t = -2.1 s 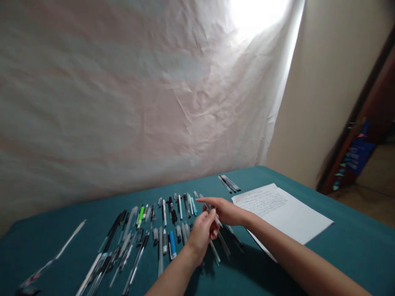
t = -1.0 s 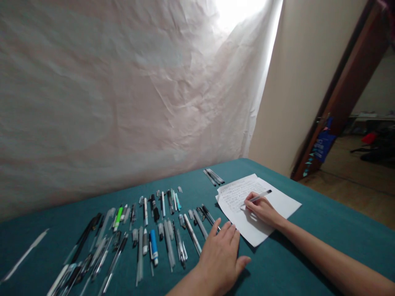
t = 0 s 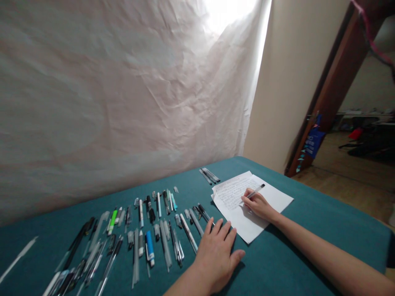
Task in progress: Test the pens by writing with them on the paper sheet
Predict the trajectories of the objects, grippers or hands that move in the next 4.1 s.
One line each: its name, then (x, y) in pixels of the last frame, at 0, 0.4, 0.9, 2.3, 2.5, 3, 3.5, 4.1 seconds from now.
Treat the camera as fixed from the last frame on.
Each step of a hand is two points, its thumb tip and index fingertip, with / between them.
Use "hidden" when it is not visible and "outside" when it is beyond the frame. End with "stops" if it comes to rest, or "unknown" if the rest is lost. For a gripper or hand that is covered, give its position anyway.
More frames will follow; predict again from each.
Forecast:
clear pen with black end: (252, 194) (252, 195) (252, 195) (255, 193) (252, 194) (182, 191) (180, 190) (204, 212)
clear pen cap: (177, 190) (177, 190) (177, 190) (177, 190) (177, 190) (177, 190) (179, 192) (191, 206)
right hand: (244, 198)/(246, 202) (244, 198)/(246, 202) (244, 198)/(246, 202) (245, 195)/(248, 202) (238, 195)/(236, 197) (177, 196)/(175, 187) (177, 194)/(176, 187) (195, 215)/(193, 209)

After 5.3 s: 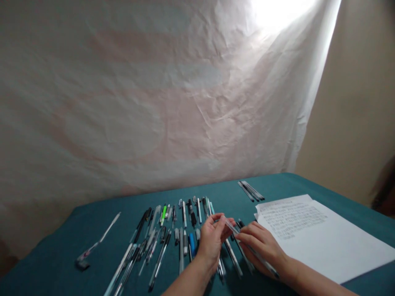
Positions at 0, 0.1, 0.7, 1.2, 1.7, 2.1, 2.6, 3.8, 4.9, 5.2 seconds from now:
clear pen with black end: (252, 249) (251, 249) (246, 246) (240, 241) (225, 210) (254, 186) (250, 190) stops
clear pen cap: (226, 220) (226, 221) (225, 220) (224, 217) (211, 206) (247, 181) (246, 184) hidden hidden hidden
pen refill with teal end: (212, 208) (212, 208) (212, 208) (212, 208) (212, 208) (212, 208) (212, 208) hidden (219, 204) (221, 204)
left hand: (224, 217)/(223, 216) (225, 218)/(224, 217) (224, 217)/(225, 216) (222, 215)/(221, 212) (207, 209)/(204, 206) (209, 218)/(212, 213) (210, 220)/(216, 218) (202, 217)/(203, 212) stops
right hand: (245, 245)/(234, 238) (246, 246)/(233, 235) (243, 243)/(229, 233) (238, 238)/(225, 228) (243, 210)/(240, 210) (262, 191)/(264, 194) (256, 190)/(259, 198) (208, 208)/(206, 204) (224, 208)/(219, 199) (229, 209)/(226, 203)

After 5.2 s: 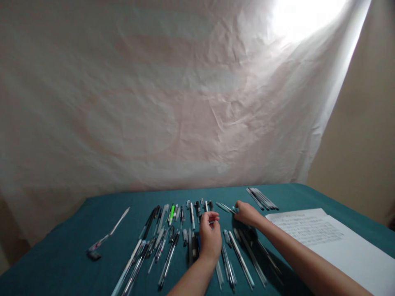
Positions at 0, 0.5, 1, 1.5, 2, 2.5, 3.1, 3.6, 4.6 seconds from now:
pen refill with teal end: (231, 209) (229, 200) (224, 214) (221, 214) (229, 210) (222, 205) (236, 214) (245, 219) (241, 224)
translucent teal pen barrel: (223, 207) (223, 207) (223, 207) (223, 207) (224, 208) (225, 208) (241, 192) (251, 192) (240, 207)
left hand: (217, 221)/(217, 216) (220, 217)/(219, 211) (216, 207)/(217, 207) (212, 205)/(214, 206) (229, 217)/(229, 214) (222, 214)/(222, 211) (231, 224)/(233, 218) (234, 226)/(237, 220) (234, 226)/(236, 218)
right hand: (239, 215)/(236, 208) (236, 210)/(238, 212) (231, 226)/(233, 231) (231, 232)/(232, 238) (228, 225)/(228, 230) (228, 206)/(227, 206) (240, 197)/(238, 198) (251, 198)/(249, 197) (240, 211)/(238, 210)

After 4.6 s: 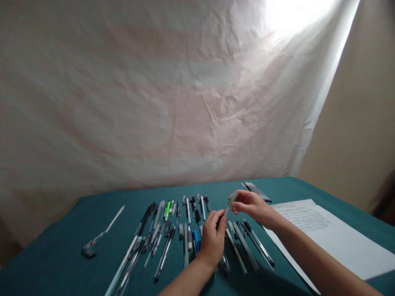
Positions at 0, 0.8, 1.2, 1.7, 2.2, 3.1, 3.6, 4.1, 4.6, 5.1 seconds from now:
translucent teal pen barrel: (232, 200) (232, 202) (230, 203) (231, 203) (229, 204) (228, 207) (227, 208) (227, 209) (228, 207) (233, 199)

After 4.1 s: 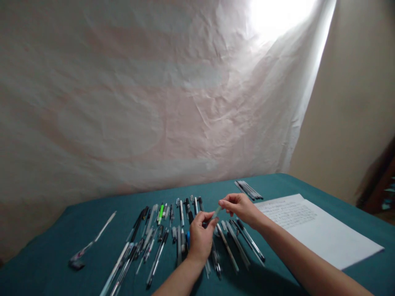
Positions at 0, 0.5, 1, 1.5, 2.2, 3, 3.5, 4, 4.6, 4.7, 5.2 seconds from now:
pen refill with teal end: (212, 218) (217, 215) (226, 209) (238, 221) (236, 223) (328, 218) stops
translucent teal pen barrel: (217, 210) (222, 208) (229, 199) (232, 203) (228, 206) (307, 220) (309, 222) stops
left hand: (217, 218)/(217, 216) (217, 217)/(216, 215) (221, 218)/(215, 209) (239, 239)/(240, 222) (237, 239)/(241, 224) (312, 279)/(294, 251) (310, 281)/(292, 252) (309, 280)/(292, 252) unknown
right hand: (220, 202)/(223, 209) (222, 198)/(215, 203) (220, 200)/(216, 208) (225, 194)/(224, 206) (229, 211)/(218, 202) (295, 220)/(293, 223) (298, 221)/(300, 228) stops

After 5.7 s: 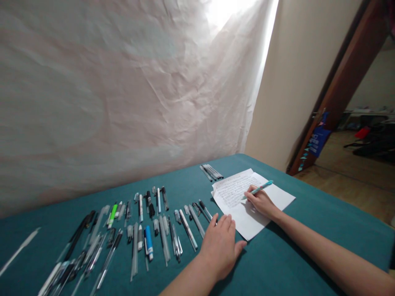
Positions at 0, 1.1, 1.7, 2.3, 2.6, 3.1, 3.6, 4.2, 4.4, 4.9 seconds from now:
pen refill with teal end: (265, 186) (241, 233) (221, 185) (218, 173) (216, 173) stops
translucent teal pen barrel: (253, 193) (230, 212) (214, 171) (211, 168) stops
clear pen barrel with black grip: (206, 211) (206, 211) (206, 211) (206, 211) (206, 211) (209, 213) (211, 214) (203, 215) (201, 212) (199, 216)
thin black pen refill: (203, 213) (203, 213) (203, 213) (203, 213) (203, 213) (206, 212) (208, 212) (199, 213) (192, 210) (171, 198)
left hand: (247, 242)/(239, 223) (253, 250)/(250, 233) (237, 239)/(237, 214) (226, 234)/(230, 217) (226, 233)/(230, 219) (205, 218)/(210, 218) (195, 214)/(201, 212) (192, 205)/(193, 203) (178, 198)/(181, 199) (148, 190)/(151, 191)
right hand: (246, 193)/(248, 199) (232, 210)/(225, 200) (218, 177)/(217, 177) (215, 169)/(215, 167) (213, 167)/(214, 167) (205, 217)/(200, 204) (214, 215)/(207, 205) (199, 217)/(197, 214) (198, 214)/(197, 213) (201, 220)/(197, 221)

